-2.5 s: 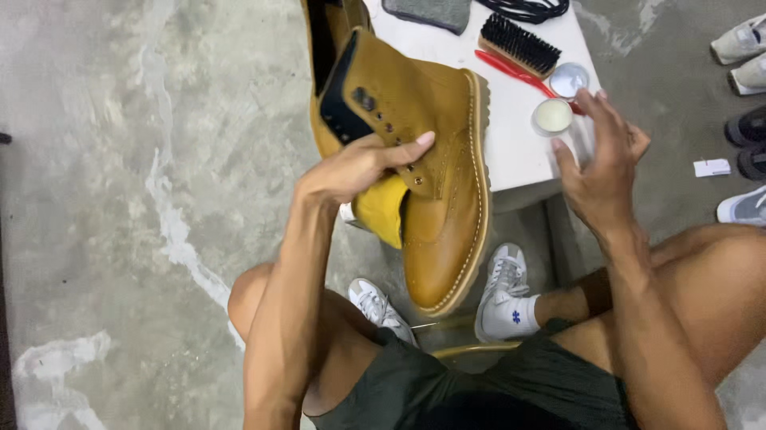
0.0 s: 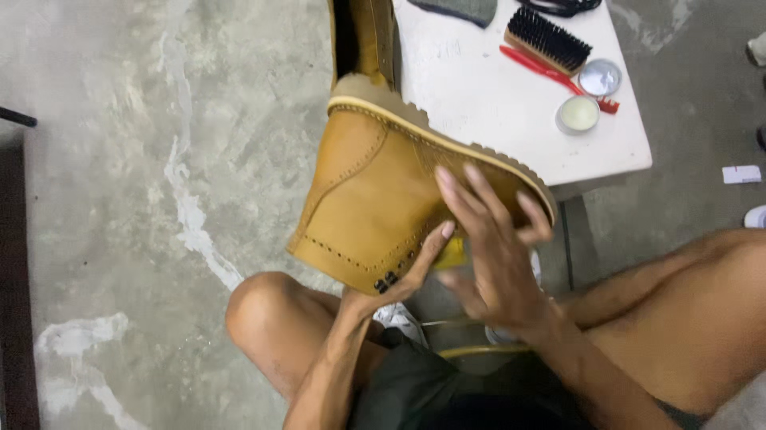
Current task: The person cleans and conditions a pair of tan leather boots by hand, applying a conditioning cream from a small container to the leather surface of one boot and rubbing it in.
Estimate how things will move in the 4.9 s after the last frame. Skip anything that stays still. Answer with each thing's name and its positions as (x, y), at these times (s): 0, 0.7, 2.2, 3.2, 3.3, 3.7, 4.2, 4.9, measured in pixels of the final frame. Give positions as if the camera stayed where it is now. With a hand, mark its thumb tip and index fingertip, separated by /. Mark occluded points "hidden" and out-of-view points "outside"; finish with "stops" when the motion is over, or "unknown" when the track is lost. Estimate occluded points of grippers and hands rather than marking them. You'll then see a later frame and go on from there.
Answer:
left hand: (398, 237)/(440, 223) (425, 232)/(437, 206) (429, 206)/(442, 189) (433, 211)/(443, 196) (434, 211)/(446, 194) (437, 210)/(448, 191) (435, 214)/(446, 197) (440, 197)/(452, 180)
right hand: (439, 273)/(442, 191) (450, 257)/(443, 173) (464, 239)/(447, 181) (488, 264)/(486, 211) (483, 262)/(478, 204) (503, 269)/(489, 202) (565, 142)/(575, 102) (477, 234)/(482, 178)

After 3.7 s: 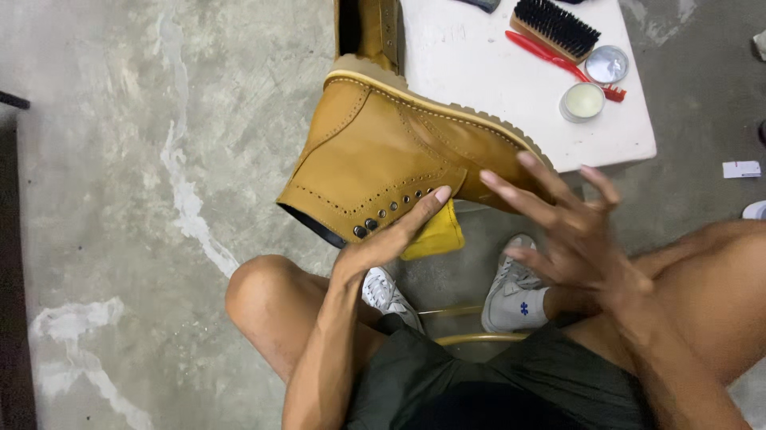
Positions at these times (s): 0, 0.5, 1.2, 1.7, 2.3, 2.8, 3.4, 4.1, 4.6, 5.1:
left hand: (441, 189)/(451, 172) (437, 194)/(448, 179) (444, 177)/(455, 162) (443, 176)/(450, 158) (432, 190)/(448, 170) (458, 182)/(463, 166) (448, 187)/(454, 174) (446, 194)/(457, 181) (450, 190)/(462, 177) (450, 180)/(458, 165)
right hand: (506, 248)/(493, 181) (570, 125)/(582, 83) (480, 212)/(487, 155) (476, 202)/(456, 151) (425, 201)/(410, 126) (583, 128)/(594, 82) (575, 114)/(583, 88) (483, 200)/(479, 144) (466, 193)/(455, 138) (509, 203)/(494, 153)

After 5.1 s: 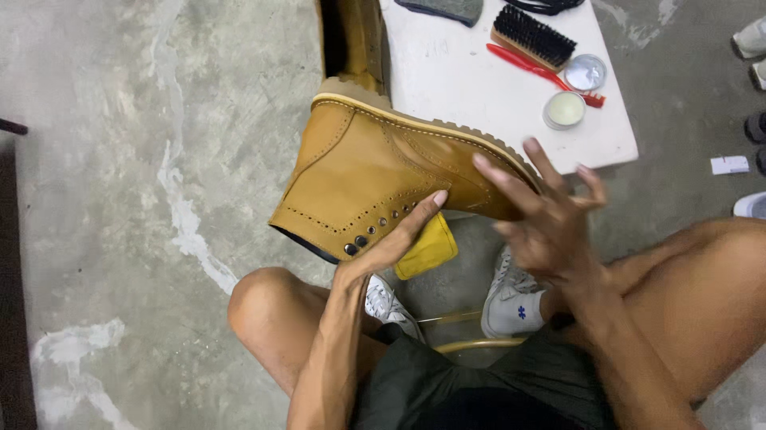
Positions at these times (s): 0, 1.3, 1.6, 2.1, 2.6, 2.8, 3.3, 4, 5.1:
left hand: (438, 196)/(447, 179) (441, 196)/(449, 178) (440, 200)/(446, 187) (438, 201)/(449, 182) (439, 201)/(446, 188) (435, 207)/(443, 190) (436, 204)/(448, 188) (435, 214)/(449, 196) (443, 202)/(441, 182)
right hand: (495, 217)/(478, 169) (513, 214)/(511, 174) (511, 219)/(506, 180) (489, 230)/(475, 183) (574, 182)/(597, 145) (571, 139)/(577, 106) (541, 157)/(563, 120) (439, 200)/(417, 155) (577, 131)/(577, 112)

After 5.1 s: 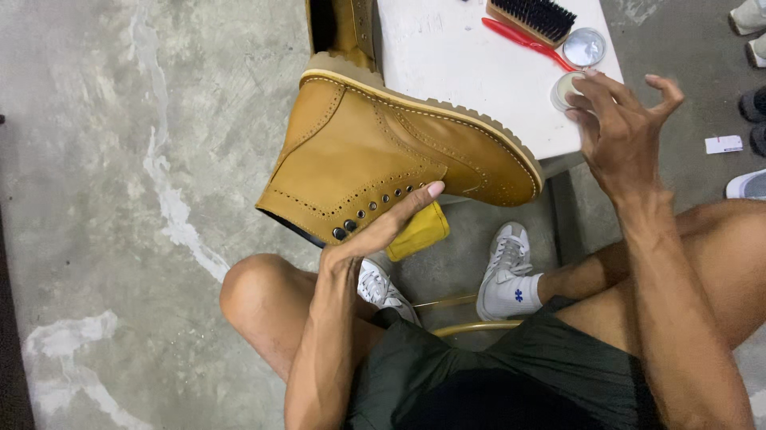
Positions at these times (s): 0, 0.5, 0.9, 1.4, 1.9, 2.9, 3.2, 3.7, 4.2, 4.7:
tan leather boot: (383, 149) (397, 151) (413, 154) (416, 158) (389, 163) (414, 177) (413, 167) (414, 169) (414, 168) (420, 172)
left hand: (435, 180)/(432, 161) (440, 166)/(440, 149) (457, 171)/(488, 183) (460, 180)/(487, 175) (433, 218)/(441, 211) (376, 153)/(377, 133) (371, 151)/(386, 132) (370, 146)/(386, 126) (369, 140)/(390, 125) (346, 134)/(388, 113)
right hand: (572, 106)/(573, 85) (543, 210)/(568, 169) (492, 234)/(496, 165) (496, 252)/(479, 182) (585, 124)/(620, 72) (487, 194)/(479, 137) (473, 193)/(455, 144) (466, 198)/(432, 158) (464, 201)/(432, 152) (569, 113)/(571, 82)

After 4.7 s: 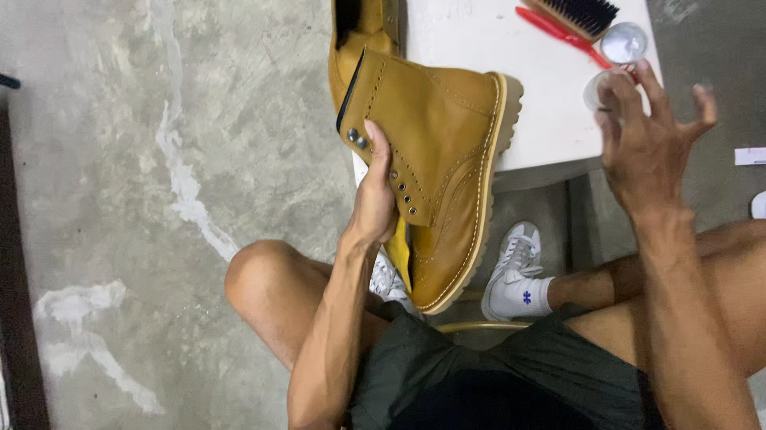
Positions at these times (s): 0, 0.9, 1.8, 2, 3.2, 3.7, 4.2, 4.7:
tan leather boot: (440, 170) (425, 160) stops
small round tin of cream: (603, 92) (603, 92) (603, 92) (603, 92) (552, 101) (549, 99) stops
left hand: (367, 125)/(411, 104) (349, 123)/(419, 102) (351, 125)/(398, 99) (350, 124)/(393, 97) (346, 126)/(396, 98) (347, 127)/(396, 100) (347, 126)/(394, 99) (346, 127)/(388, 99)
right hand: (601, 116)/(607, 84) (444, 232)/(414, 190) (597, 124)/(644, 61) (585, 115)/(657, 52) (547, 124)/(575, 61) (532, 127)/(568, 61) (540, 117)/(550, 83) (543, 108)/(551, 79)

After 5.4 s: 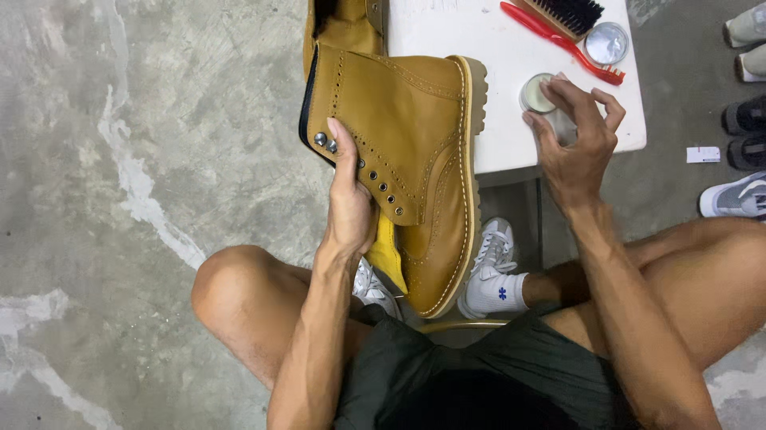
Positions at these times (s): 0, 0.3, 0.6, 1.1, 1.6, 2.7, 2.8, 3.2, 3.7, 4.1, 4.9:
left hand: (332, 127)/(378, 97) (330, 125)/(379, 95) (329, 125)/(380, 94) (327, 126)/(381, 94) (321, 129)/(389, 97) (321, 130)/(398, 99) (324, 129)/(400, 100) (320, 131)/(388, 97) (321, 130)/(393, 98) (319, 131)/(387, 98) (325, 130)/(386, 95)
right hand: (523, 113)/(552, 85) (542, 113)/(593, 70) (569, 126)/(591, 74) (555, 118)/(573, 47) (487, 116)/(524, 41) (443, 97)/(497, 44) (430, 92)/(493, 30) (436, 102)/(468, 62) (444, 110)/(487, 42) (523, 110)/(548, 50) (537, 129)/(544, 56)

